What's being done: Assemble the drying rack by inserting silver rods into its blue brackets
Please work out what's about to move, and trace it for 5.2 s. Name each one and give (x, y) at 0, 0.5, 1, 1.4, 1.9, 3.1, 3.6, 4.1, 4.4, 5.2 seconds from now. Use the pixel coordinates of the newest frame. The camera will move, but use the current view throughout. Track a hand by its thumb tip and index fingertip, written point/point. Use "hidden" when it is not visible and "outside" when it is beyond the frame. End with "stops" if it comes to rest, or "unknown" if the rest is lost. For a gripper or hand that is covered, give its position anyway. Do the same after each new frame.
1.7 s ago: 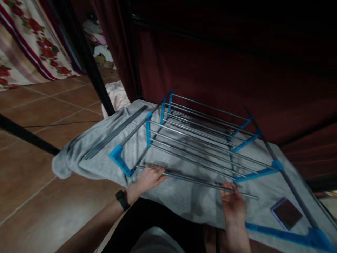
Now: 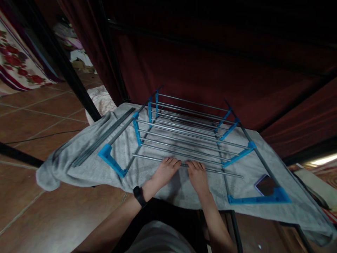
silver metal rod: (184, 165) (170, 161) (173, 163) (175, 166) (175, 166) (181, 171) (182, 170) (184, 166) (226, 149) (179, 165)
left hand: (173, 167)/(180, 163) (164, 163)/(167, 160) (165, 165)/(168, 162) (162, 166)/(163, 163) (161, 167)/(161, 165) (159, 169)/(162, 167) (163, 170)/(163, 167) (162, 167)/(163, 165) (167, 166)/(168, 158) (169, 172)/(177, 165)
right hand: (190, 168)/(186, 165) (216, 175)/(221, 167) (222, 175)/(223, 175) (225, 174)/(225, 179) (225, 174)/(226, 181) (213, 178)/(213, 177) (205, 176)/(206, 174) (196, 166)/(197, 163) (213, 153)/(215, 145) (183, 171)/(175, 163)

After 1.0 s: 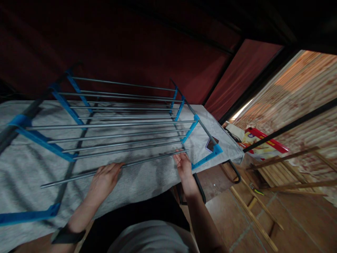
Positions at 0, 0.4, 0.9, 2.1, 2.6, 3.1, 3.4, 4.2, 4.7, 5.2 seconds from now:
silver metal rod: (129, 164) (133, 166) (132, 166) (143, 167) (143, 166) (142, 162) (174, 131) (136, 163) (131, 165) (127, 169)
left hand: (120, 171)/(124, 165) (117, 173)/(119, 169) (115, 175)/(116, 172) (112, 178)/(118, 173) (118, 178)/(118, 174) (115, 175)/(116, 172) (120, 172)/(119, 162) (125, 176)/(133, 164) (114, 173)/(119, 169) (113, 177)/(110, 173)
right hand: (180, 153)/(182, 152) (183, 151)/(184, 155) (183, 151)/(185, 156) (175, 159)/(176, 158) (167, 161)/(169, 158) (154, 157)/(155, 153) (160, 140)/(162, 130) (142, 167)/(132, 163) (151, 163)/(147, 160) (169, 159)/(165, 156)

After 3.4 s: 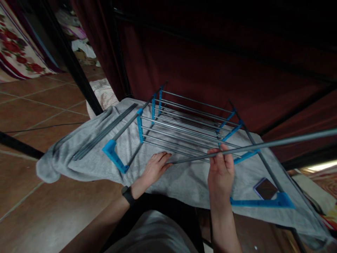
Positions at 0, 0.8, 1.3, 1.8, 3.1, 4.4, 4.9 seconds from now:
silver metal rod: (232, 151) (181, 163) (175, 163) (171, 165) (169, 178) hidden (170, 177)
left hand: (170, 164)/(171, 156) (171, 170)/(180, 163) (164, 163)/(167, 161) (162, 166)/(159, 161) (160, 179)/(159, 174) unknown
right hand: (219, 154)/(222, 146) (185, 169)/(177, 162) (191, 170)/(187, 166) (208, 176)/(204, 170) (232, 204)/(232, 200) (232, 205)/(231, 205) (232, 205)/(231, 205)

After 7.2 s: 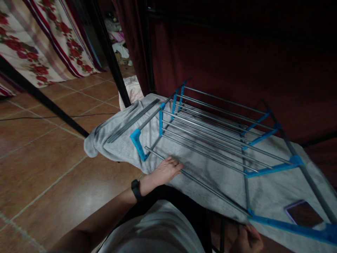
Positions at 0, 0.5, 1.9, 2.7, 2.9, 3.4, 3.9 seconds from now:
silver metal rod: (189, 175) (189, 174) (188, 177) (189, 182) stops
left hand: (181, 173)/(179, 171) (181, 172)/(181, 171) (145, 155)/(144, 153) (142, 161)/(144, 158) stops
right hand: (242, 224)/(244, 225) (194, 183)/(191, 174) (193, 185)/(185, 177) (193, 189)/(183, 180) stops

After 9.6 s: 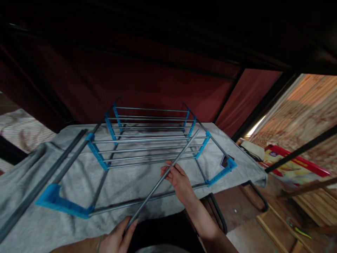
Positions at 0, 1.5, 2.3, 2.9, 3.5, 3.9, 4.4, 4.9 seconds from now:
silver metal rod: (165, 174) (166, 185) (155, 189) (136, 176) (144, 175) (148, 175) (153, 174) (154, 173)
right hand: (170, 168)/(167, 165) (173, 187)/(172, 185) (177, 194)/(178, 193) (184, 178)/(185, 178) (193, 166)/(192, 168) (193, 165)/(194, 167) (179, 169)/(181, 170) (183, 168)/(185, 167)

